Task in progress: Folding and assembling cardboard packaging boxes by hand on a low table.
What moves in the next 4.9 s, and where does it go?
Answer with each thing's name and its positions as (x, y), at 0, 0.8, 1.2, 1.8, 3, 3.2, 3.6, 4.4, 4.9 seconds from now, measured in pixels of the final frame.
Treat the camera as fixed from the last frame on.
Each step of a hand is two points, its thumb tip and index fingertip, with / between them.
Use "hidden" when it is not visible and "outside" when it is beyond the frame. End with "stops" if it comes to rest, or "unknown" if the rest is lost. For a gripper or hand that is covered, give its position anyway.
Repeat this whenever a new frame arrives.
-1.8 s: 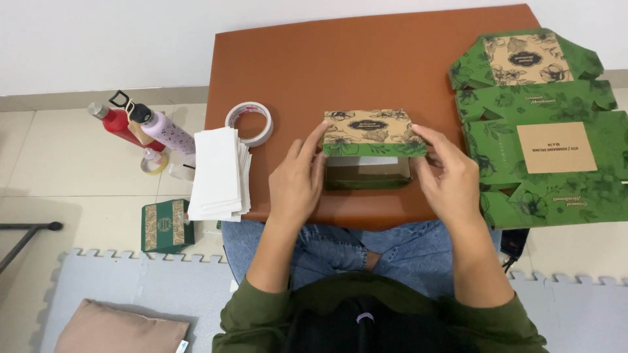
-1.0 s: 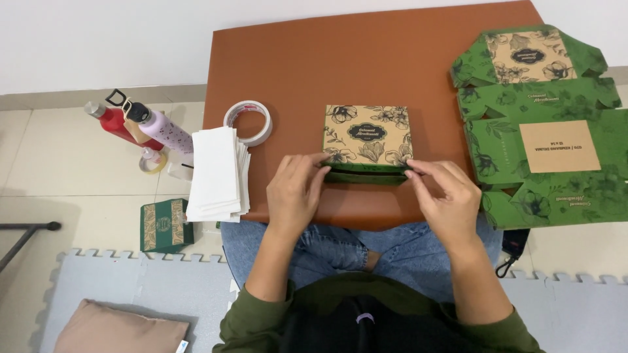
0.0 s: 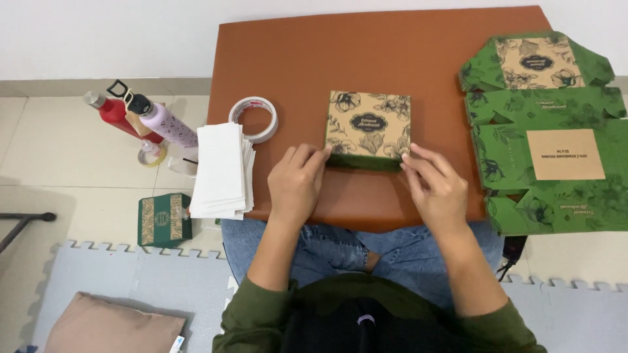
green and tan floral cardboard box: (368, 129) (269, 46) (250, 36) (243, 32) (249, 12) stops
left hand: (324, 154)/(327, 156) (231, 84)/(237, 62) (222, 83)/(222, 55) (217, 83)/(213, 47) (275, 179)/(209, 151) (388, 231)/(385, 191) (474, 241)/(489, 197) (471, 247)/(498, 211) (472, 252)/(499, 215)
right hand: (405, 165)/(404, 161) (306, 71)/(296, 61) (288, 60)/(277, 46) (280, 79)/(269, 41) (398, 225)/(404, 186) (469, 232)/(485, 191) (497, 232)/(513, 201) (506, 229)/(518, 203) (524, 224)/(518, 202)

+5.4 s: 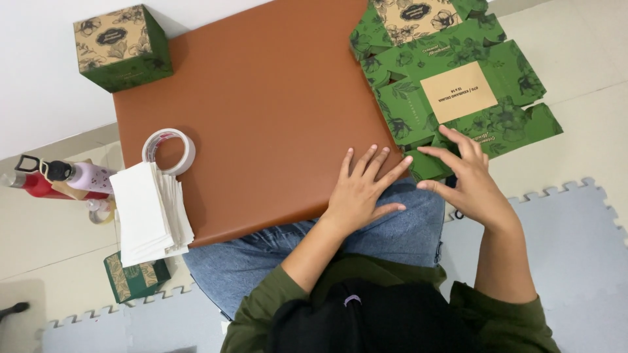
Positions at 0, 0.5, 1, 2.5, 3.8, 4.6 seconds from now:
flat green and tan box blank: (447, 72) (447, 72) (447, 72) (450, 71) (327, 106) (285, 127)
left hand: (406, 210)/(409, 162) (405, 211)/(400, 154) (402, 210)/(402, 155) (401, 206)/(414, 165) (288, 206)/(294, 191) (222, 200)/(228, 218)
right hand: (418, 183)/(418, 150) (406, 187)/(417, 145) (412, 180)/(416, 148) (439, 161)/(425, 147) (410, 138)/(434, 123) (338, 151)/(345, 152)

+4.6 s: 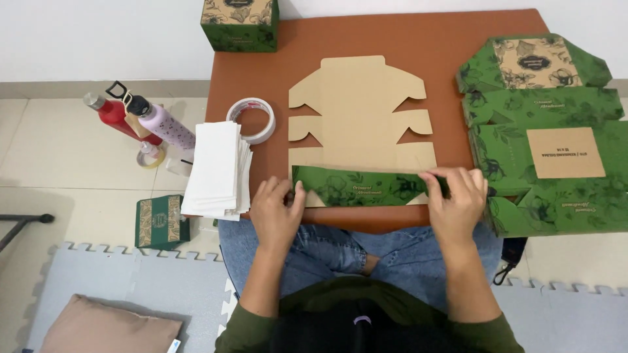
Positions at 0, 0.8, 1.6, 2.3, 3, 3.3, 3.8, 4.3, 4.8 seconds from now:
flat green and tan box blank: (361, 135) (371, 131) (369, 161) (368, 168) (372, 173) (369, 165) (354, 162) stops
left hand: (298, 180)/(295, 199) (313, 192)/(321, 159) (310, 235)/(329, 200) (306, 180)/(296, 159) (300, 180)/(297, 160) (300, 169)/(298, 149) (364, 187)/(348, 151) (366, 189)/(357, 154) (366, 189)/(358, 153)
right hand: (419, 171)/(426, 174) (323, 215)/(325, 179) (437, 237)/(424, 197) (429, 185)/(456, 160) (311, 200)/(313, 162) (395, 200)/(385, 164) (356, 218)/(366, 188) (386, 206)/(405, 168) (382, 149)/(393, 123)

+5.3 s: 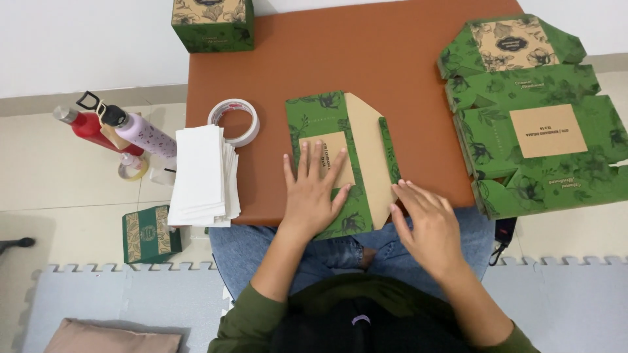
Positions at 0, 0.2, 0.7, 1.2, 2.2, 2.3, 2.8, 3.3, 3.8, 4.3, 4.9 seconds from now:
flat green and tan box blank: (342, 161) (345, 163) (378, 161) (343, 175) (346, 179) (346, 180) (347, 162) (356, 94) (354, 112) stops
left hand: (349, 186)/(345, 151) (358, 201)/(372, 176) (313, 189)/(332, 179) (329, 235)/(329, 198) (325, 230)/(324, 201) (325, 230)/(324, 202) (343, 208)/(348, 192) (359, 163)/(355, 123) (335, 189)/(340, 189) (343, 198)/(338, 198) (383, 191)/(363, 171)
right hand: (392, 206)/(394, 187) (388, 184)/(403, 179) (459, 146)/(465, 140) (368, 198)/(352, 174) (321, 139)/(324, 103) (325, 154)/(331, 114) (418, 130)/(413, 126) (391, 134)/(389, 104) (416, 176)/(405, 175) (418, 200)/(418, 175) (399, 184)/(394, 172)

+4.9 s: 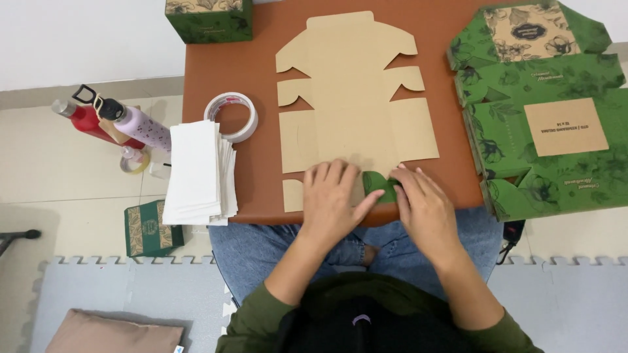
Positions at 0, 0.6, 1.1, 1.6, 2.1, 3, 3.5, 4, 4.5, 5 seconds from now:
flat green and tan box blank: (351, 114) (346, 116) (344, 116) (343, 117) (343, 116) (339, 118) (338, 118) (341, 116) (335, 118) (342, 113)
left hand: (379, 194)/(359, 172) (389, 196)/(365, 136) (390, 198)/(367, 151) (389, 198)/(367, 152) (390, 198)/(367, 152) (389, 195)/(364, 150) (389, 194)/(365, 150) (391, 198)/(369, 151) (381, 199)/(356, 155) (313, 212)/(292, 183)
right hand: (397, 186)/(391, 173) (397, 187)/(396, 160) (395, 132)/(382, 121) (383, 119)/(383, 103) (385, 120)/(377, 91) (384, 91)/(376, 39) (361, 44)/(365, 22) (357, 84)/(373, 58) (381, 211)/(384, 173) (382, 208)/(388, 171)

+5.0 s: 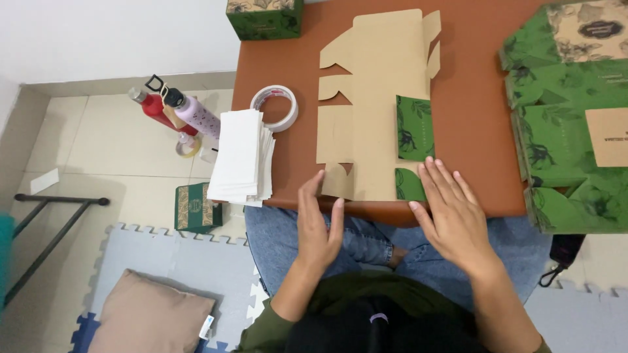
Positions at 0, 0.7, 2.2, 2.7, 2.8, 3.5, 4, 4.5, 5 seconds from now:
flat green and tan box blank: (377, 106) (379, 105) (390, 107) (391, 105) (390, 106) (389, 106) (387, 109) (390, 110) (398, 116)
left hand: (340, 199)/(322, 170) (373, 184)/(354, 173) (366, 130)/(365, 110) (368, 127)/(379, 92) (369, 126)/(368, 90) (368, 98)/(362, 84) (368, 70)/(365, 53) (370, 51)/(369, 31) (334, 81)/(327, 69)
right hand: (411, 204)/(421, 167) (395, 209)/(398, 169) (371, 191)/(382, 154) (368, 191)/(380, 154) (368, 191)/(380, 154) (367, 191)/(379, 153) (363, 194)/(376, 155) (355, 216)/(370, 159) (467, 203)/(461, 171)

